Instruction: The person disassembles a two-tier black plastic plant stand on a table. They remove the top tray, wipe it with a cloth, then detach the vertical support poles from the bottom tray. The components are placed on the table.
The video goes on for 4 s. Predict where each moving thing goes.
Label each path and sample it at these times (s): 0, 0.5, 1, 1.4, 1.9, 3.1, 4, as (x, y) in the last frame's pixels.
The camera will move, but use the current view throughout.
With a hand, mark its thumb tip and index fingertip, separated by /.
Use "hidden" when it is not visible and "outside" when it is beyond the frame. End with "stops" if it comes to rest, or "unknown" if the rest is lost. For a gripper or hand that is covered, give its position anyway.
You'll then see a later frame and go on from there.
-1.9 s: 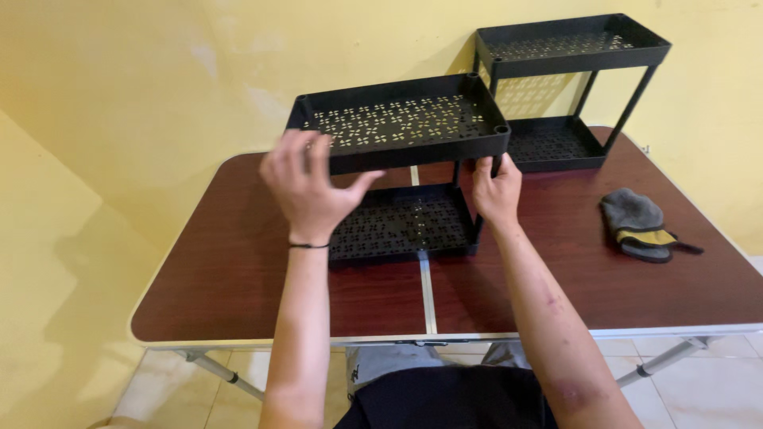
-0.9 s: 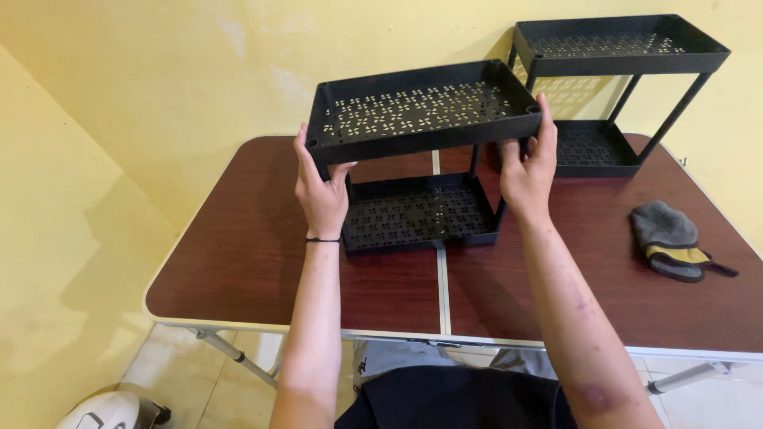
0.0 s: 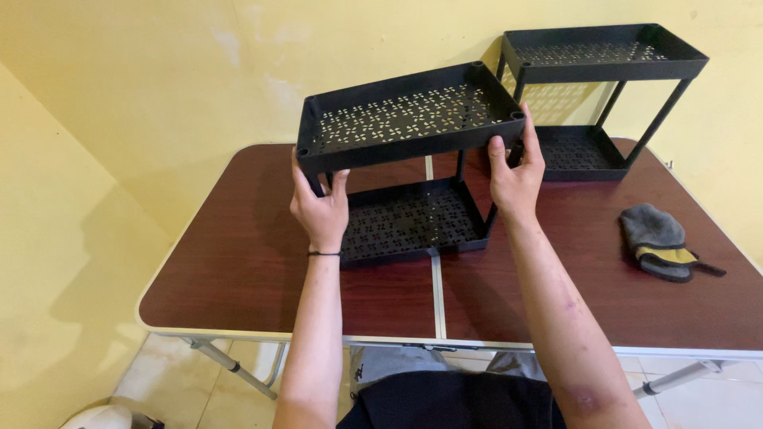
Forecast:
black perforated plastic tray: (410, 117) (408, 119) (410, 117) (414, 117) (420, 112) (427, 114) (433, 112)
black plastic base tray: (410, 222) (408, 227) (411, 225) (413, 224) (426, 218) (423, 226) (430, 222)
black plastic pole: (320, 197) (318, 208) (321, 211) (333, 212) (385, 231) (483, 218) (486, 214)
black plastic pole: (501, 191) (501, 192) (501, 194) (503, 164) (511, 150) hidden hidden
left hand: (346, 165)/(294, 144) (316, 173)/(325, 180) (320, 168)/(322, 170) (322, 179)/(337, 174) (338, 174)/(348, 175) (412, 178)/(376, 146) (415, 177)/(383, 153)
right hand: (491, 136)/(526, 104) (491, 139)/(527, 106) (493, 141)/(512, 118) (486, 155)/(522, 121) (397, 222)/(384, 204) (487, 173)/(476, 181) (472, 173)/(469, 180)

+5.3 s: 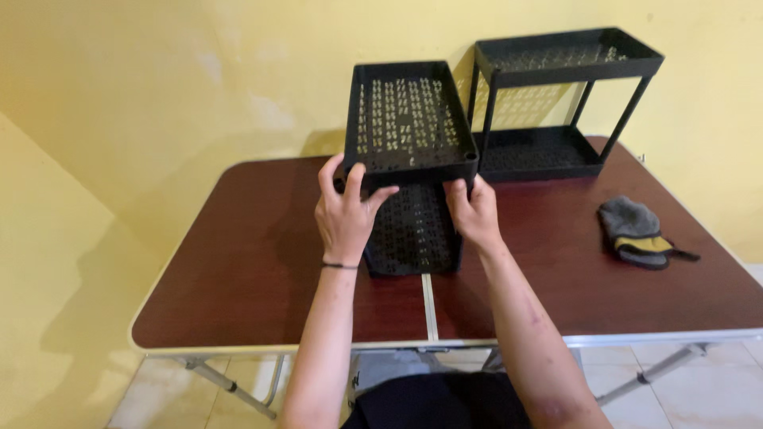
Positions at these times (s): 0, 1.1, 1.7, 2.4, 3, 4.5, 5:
black perforated plastic tray: (408, 123) (410, 120) (419, 100) (420, 100) (254, 135) (235, 196) (241, 189)
black plastic base tray: (411, 229) (412, 226) (417, 216) (425, 217) (418, 217) stops
black plastic pole: (465, 220) (468, 211) (475, 194) (478, 196) (466, 208) stops
left hand: (397, 187)/(360, 166) (406, 187)/(361, 179) (424, 178)/(386, 170) (426, 166)/(390, 151) (261, 220)/(211, 203) (222, 254)/(203, 237) (255, 235)/(241, 214)
right hand: (455, 179)/(450, 191) (456, 170)/(461, 189) (474, 157)/(466, 167) (486, 140)/(497, 133) (331, 198)/(351, 148) (255, 249)/(268, 220) (317, 288)/(334, 293)

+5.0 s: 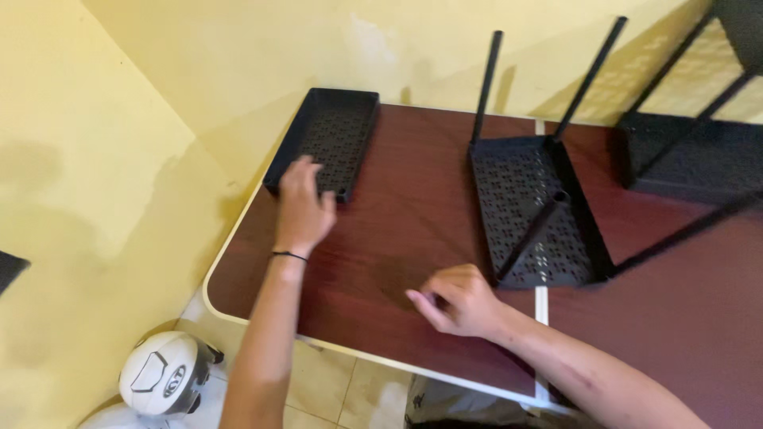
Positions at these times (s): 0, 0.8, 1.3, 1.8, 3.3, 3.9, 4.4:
black perforated plastic tray: (325, 143) (309, 165) stops
black plastic base tray: (536, 212) (516, 209) (527, 211) (506, 220) (511, 210) (505, 207) (512, 203)
black plastic pole: (689, 232) (632, 225) (623, 230) (606, 250) (604, 247) (608, 249) (601, 256)
left hand: (328, 194)/(316, 168) (487, 268)/(482, 237) (491, 264)/(480, 219) (550, 311)/(532, 240) (562, 317)/(549, 259) (540, 298)/(532, 258) (526, 260)/(523, 229)
right hand: (411, 294)/(431, 304) (601, 239)/(595, 230) (603, 240)/(584, 231) (569, 263)/(557, 266) (555, 239)/(551, 263) (549, 254)/(575, 277) (555, 245)/(546, 268)

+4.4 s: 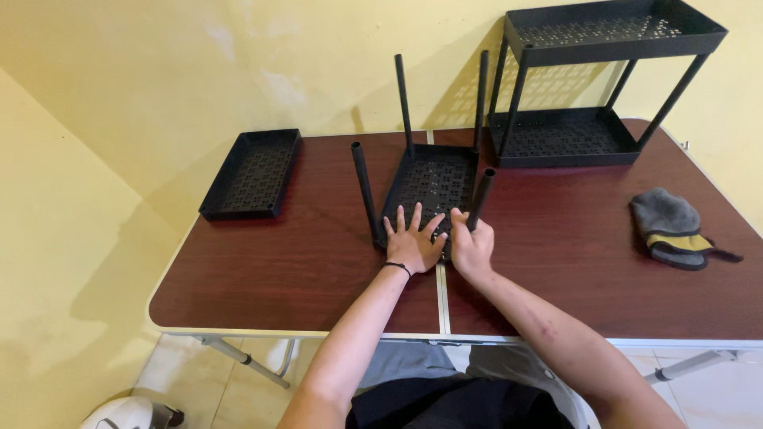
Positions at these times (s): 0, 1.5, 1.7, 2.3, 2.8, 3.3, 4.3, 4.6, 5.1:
black plastic base tray: (429, 197) (427, 199) (427, 196) (422, 196) (419, 201) (425, 208) (415, 216) (414, 206) (429, 202)
black plastic pole: (477, 209) (449, 204) (448, 192) (456, 193) (440, 132) (435, 200) (433, 243) (433, 243) hidden
left hand: (444, 237)/(440, 215) (451, 248)/(438, 220) (452, 246)/(444, 212) (450, 241)/(438, 211) (450, 247)/(436, 215) (445, 258)/(433, 222) (438, 251)/(410, 224) (409, 259)/(408, 240) (402, 233)/(394, 224)
right hand: (456, 214)/(454, 235) (436, 231)/(454, 236) (443, 228)/(464, 225) (440, 206)/(439, 217) (451, 167)/(455, 157) (457, 209)/(443, 197) (454, 210)/(464, 201) (445, 213)/(456, 212) (524, 166)/(522, 174)

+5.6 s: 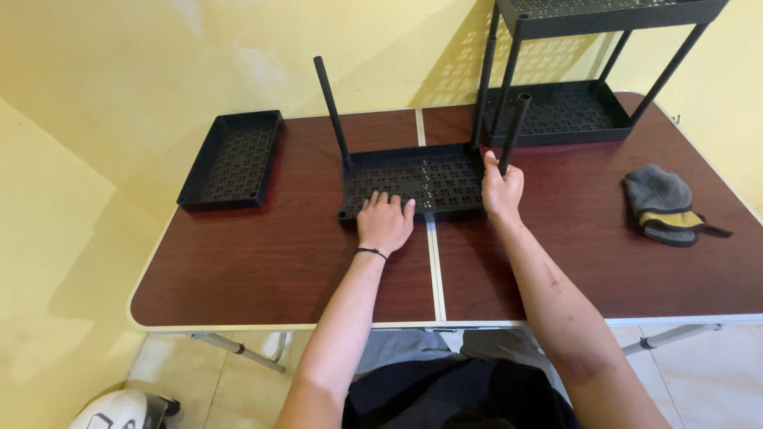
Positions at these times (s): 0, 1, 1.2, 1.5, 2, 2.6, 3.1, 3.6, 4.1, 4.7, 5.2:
black plastic base tray: (414, 184) (401, 186) (399, 183) (399, 182) (396, 183) (394, 182) (394, 186) (398, 182) (398, 184) (399, 186) (399, 191)
black plastic pole: (509, 145) (482, 156) (485, 155) (484, 163) (469, 171) (477, 163) (464, 174) (476, 156) (469, 165) (468, 161) (493, 132)
left hand: (413, 201)/(396, 200) (439, 209)/(398, 180) (438, 208)/(398, 178) (437, 207)/(397, 175) (430, 215)/(399, 177) (431, 212)/(398, 176) (430, 215)/(399, 178) (433, 214)/(402, 176) (434, 212)/(404, 177) (435, 218)/(408, 179) (432, 212)/(410, 186)
right hand: (488, 150)/(489, 180) (454, 177)/(474, 197) (459, 168)/(465, 191) (464, 164)/(462, 188) (442, 189)/(465, 207) (454, 172)/(452, 194) (438, 193)/(456, 209) (450, 176)/(454, 195) (446, 179)/(450, 200) (440, 193)/(463, 205) (469, 160)/(471, 168)

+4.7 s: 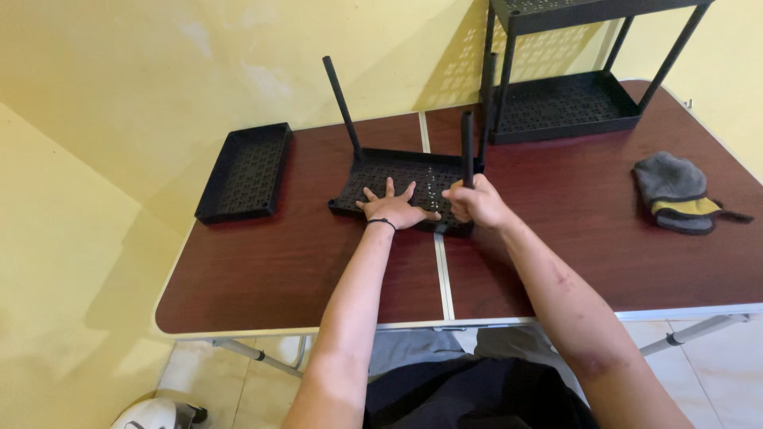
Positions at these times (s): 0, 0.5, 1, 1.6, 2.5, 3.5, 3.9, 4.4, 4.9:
black plastic base tray: (404, 191) (404, 195) (410, 188) (411, 191) (395, 205) (411, 181) (417, 181) (421, 181) (424, 183)
black plastic pole: (467, 161) (489, 130) (393, 212) (389, 171) stops
black plastic pole: (486, 107) (486, 107) (486, 107) (486, 107) (460, 146) (454, 168) (450, 175) (464, 175) (461, 171)
left hand: (441, 220)/(413, 183) (438, 214)/(415, 189) (355, 177)/(342, 175) (372, 185)/(354, 185) (418, 207)/(402, 188) (425, 223)/(432, 216) (432, 225)/(436, 207) (430, 227)/(437, 211) (430, 230)/(438, 215)
right hand: (444, 194)/(468, 204) (471, 159)/(473, 168) (431, 213)/(420, 194) (424, 227)/(425, 211) (467, 175)/(476, 176) (444, 186)/(448, 205) (440, 201)/(450, 215) (445, 190)/(446, 207) (443, 203)/(462, 211)

